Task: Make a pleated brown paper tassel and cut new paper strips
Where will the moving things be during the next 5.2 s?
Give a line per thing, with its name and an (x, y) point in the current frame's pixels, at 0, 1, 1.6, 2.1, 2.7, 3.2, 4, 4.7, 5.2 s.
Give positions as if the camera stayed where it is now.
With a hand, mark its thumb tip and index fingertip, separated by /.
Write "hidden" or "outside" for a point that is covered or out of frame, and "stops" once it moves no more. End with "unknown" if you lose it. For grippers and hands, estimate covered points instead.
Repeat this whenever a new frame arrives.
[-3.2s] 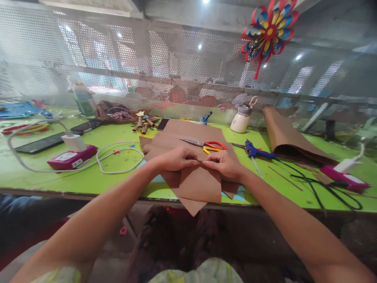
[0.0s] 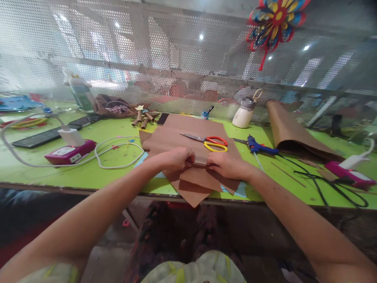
small pleated brown paper sheet: (200, 177) (201, 178) (201, 180) (192, 171) (196, 170) (202, 169) (201, 166) stops
right hand: (209, 167)/(209, 170) (214, 169)/(215, 171) (216, 169)/(217, 173) (207, 154)/(204, 159) (203, 151)/(203, 157) (206, 152)/(205, 153) (208, 151)/(207, 152) (206, 154)/(204, 155) (209, 147)/(214, 153)

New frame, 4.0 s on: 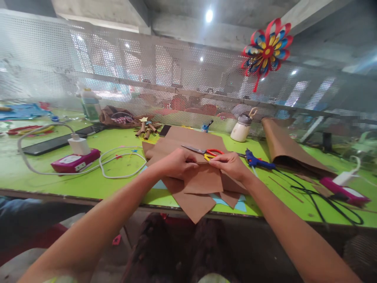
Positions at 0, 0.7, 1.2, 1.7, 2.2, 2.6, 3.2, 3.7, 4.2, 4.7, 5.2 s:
small pleated brown paper sheet: (203, 178) (204, 180) (205, 177) (207, 172) (199, 171) (200, 187) (198, 189) (198, 188) (199, 188) (197, 178) (196, 181)
left hand: (198, 166)/(192, 171) (196, 167)/(191, 173) (195, 164)/(188, 170) (196, 158)/(191, 165) (198, 158)/(202, 164) (201, 172)/(199, 174) (198, 176)/(197, 177) (187, 178)/(196, 178) (194, 182)/(198, 178) (200, 164)/(196, 173) (201, 168)/(195, 175)
right hand: (211, 164)/(209, 165) (209, 166)/(207, 168) (212, 160)/(215, 166) (217, 157)/(210, 150) (210, 166)/(202, 164) (202, 174)/(201, 175) (204, 176)/(204, 178) (211, 178)/(209, 181) (212, 180)/(212, 183) (209, 163)/(205, 168) (208, 167)/(202, 163)

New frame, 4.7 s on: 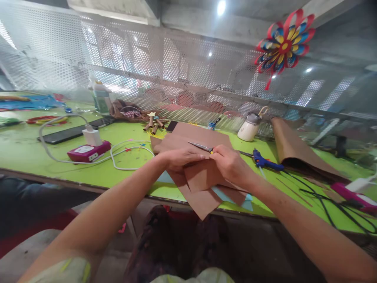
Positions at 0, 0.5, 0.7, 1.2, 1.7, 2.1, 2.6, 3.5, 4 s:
small pleated brown paper sheet: (204, 175) (203, 177) (206, 175) (212, 173) (211, 173) (215, 169) (215, 172) stops
left hand: (208, 161)/(203, 169) (209, 164)/(202, 171) (210, 162)/(207, 168) (211, 162)/(210, 164) (210, 163)/(212, 164) (207, 163)/(211, 160) (211, 164)/(211, 168) stops
right hand: (217, 160)/(212, 165) (215, 164)/(210, 160) (215, 159)/(212, 156) (217, 157)/(215, 158) (215, 160)/(212, 159) (220, 154)/(220, 156) (219, 158)/(216, 160) stops

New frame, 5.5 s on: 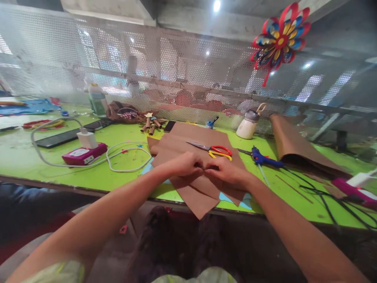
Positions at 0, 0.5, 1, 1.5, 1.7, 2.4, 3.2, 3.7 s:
small pleated brown paper sheet: (204, 183) (202, 180) (202, 179) (202, 176) (204, 177) (203, 179) (199, 175) (201, 172)
left hand: (202, 171)/(204, 173) (199, 171)/(200, 172) (195, 171)/(195, 173) (194, 175)/(193, 174) (194, 174)/(192, 173) (193, 172)/(191, 172) (201, 160)/(194, 168) (205, 165)/(204, 170)
right hand: (207, 172)/(205, 173) (207, 172)/(206, 174) (207, 172)/(207, 174) (214, 175)/(213, 176) (216, 175)/(215, 176) (213, 174)/(212, 175) (215, 167)/(211, 169) (216, 163)/(210, 162)

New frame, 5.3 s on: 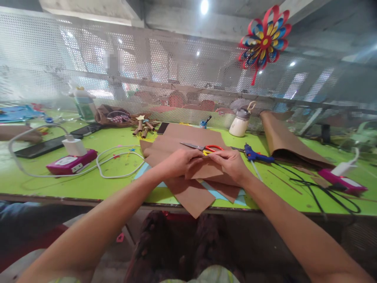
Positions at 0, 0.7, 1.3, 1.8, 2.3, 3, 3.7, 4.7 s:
small pleated brown paper sheet: (205, 168) (205, 173) (208, 167) (217, 173) (199, 168) (200, 181) (198, 180) (200, 177)
left hand: (202, 161)/(205, 158) (202, 164)/(196, 171) (197, 158)/(188, 167) (200, 160)/(193, 171) (195, 149)/(196, 158) (194, 173)/(193, 175) (187, 174)/(188, 175) (186, 177)/(189, 176)
right hand: (211, 157)/(206, 157) (209, 162)/(207, 165) (215, 155)/(213, 160) (216, 162)/(206, 154) (210, 166)/(203, 165) (202, 173)/(203, 175) (201, 174)/(204, 175) (212, 177)/(211, 179)

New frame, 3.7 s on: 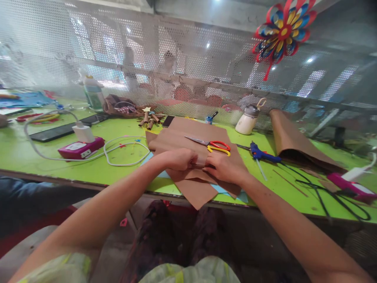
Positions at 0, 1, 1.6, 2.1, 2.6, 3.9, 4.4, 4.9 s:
small pleated brown paper sheet: (200, 174) (203, 171) (195, 168) (196, 167) (201, 169) (207, 166) (206, 168) (211, 165)
left hand: (190, 167)/(190, 168) (188, 170)/(191, 169) (202, 158)/(193, 165) (202, 158)/(197, 164) (206, 160)/(204, 165) (208, 162)/(204, 165) (208, 161)/(208, 164) (209, 163)/(206, 168)
right hand: (204, 168)/(207, 169) (215, 172)/(213, 174) (213, 161)/(207, 163) (211, 159)/(206, 146) (210, 155)/(212, 163) (215, 152)/(213, 154) (212, 156)/(208, 157) (216, 151)/(214, 153)

